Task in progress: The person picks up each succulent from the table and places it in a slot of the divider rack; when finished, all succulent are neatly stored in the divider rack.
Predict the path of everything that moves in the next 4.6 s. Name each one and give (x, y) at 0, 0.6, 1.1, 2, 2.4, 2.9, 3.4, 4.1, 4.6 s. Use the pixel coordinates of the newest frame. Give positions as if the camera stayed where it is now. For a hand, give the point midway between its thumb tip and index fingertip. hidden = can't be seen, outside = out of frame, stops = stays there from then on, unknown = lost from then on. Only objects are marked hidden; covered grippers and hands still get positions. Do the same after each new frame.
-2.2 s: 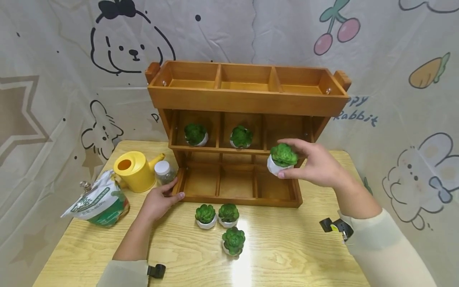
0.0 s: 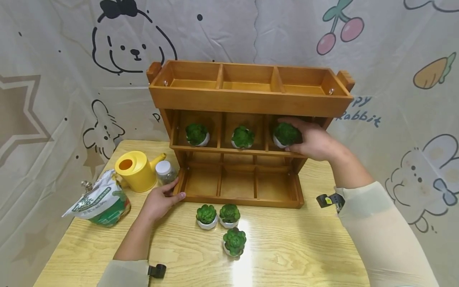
right hand: (281, 135) (285, 136) (289, 136) (293, 141) (295, 146) (296, 154) (291, 164) (275, 181) (268, 190)

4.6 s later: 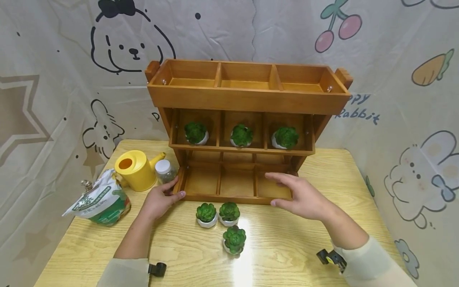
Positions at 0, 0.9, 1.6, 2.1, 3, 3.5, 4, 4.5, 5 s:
green succulent in white pot: (234, 240) (234, 240) (234, 240) (234, 240) (232, 242) (231, 242) (237, 239) (246, 232) (253, 222)
right hand: (267, 188) (250, 213) (244, 227) (239, 236) (229, 241) (228, 240) (232, 237) (242, 230) (249, 221)

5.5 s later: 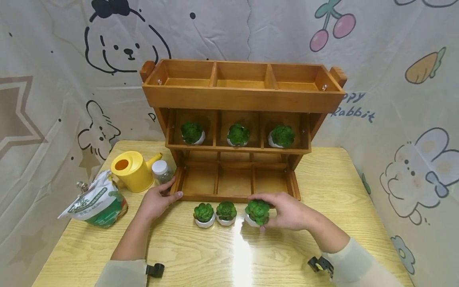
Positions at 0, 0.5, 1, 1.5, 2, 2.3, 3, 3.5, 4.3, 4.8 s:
green succulent in white pot: (257, 213) (262, 204) (267, 195) (270, 188) (271, 183) stops
right hand: (253, 211) (259, 203) (262, 194) (266, 187) (267, 181) (266, 181) (266, 181) (267, 180) (265, 176) (258, 178)

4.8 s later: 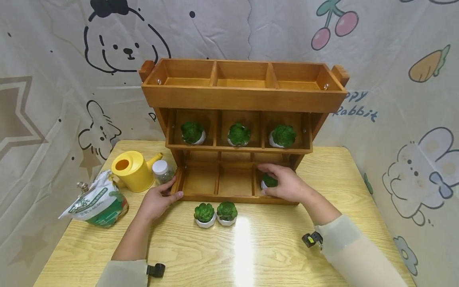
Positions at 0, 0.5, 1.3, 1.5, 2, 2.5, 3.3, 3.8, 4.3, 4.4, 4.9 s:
green succulent in white pot: (227, 213) (227, 213) (227, 213) (227, 213) (227, 213) (227, 213) (227, 213) (228, 213) (229, 210) (229, 210) (230, 204)
right hand: (259, 178) (250, 185) (239, 199) (236, 200) (230, 206) (225, 210) (224, 212) (225, 213) (227, 210) (227, 209) (228, 205)

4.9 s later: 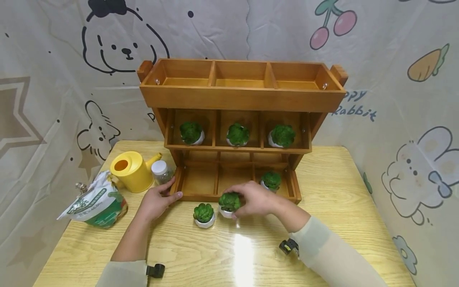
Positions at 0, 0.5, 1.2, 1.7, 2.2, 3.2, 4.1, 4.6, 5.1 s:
green succulent in white pot: (229, 204) (231, 197) (234, 184) stops
right hand: (227, 205) (230, 198) (231, 184) (231, 182) (231, 182) (232, 179) (232, 177) (228, 181) (222, 188)

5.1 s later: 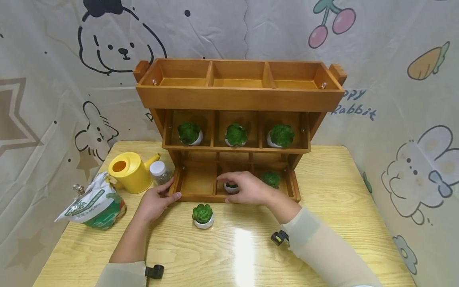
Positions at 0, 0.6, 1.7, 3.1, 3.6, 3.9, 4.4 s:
right hand: (221, 188) (214, 199) (205, 210) (202, 213) (202, 213) (201, 212) (199, 206)

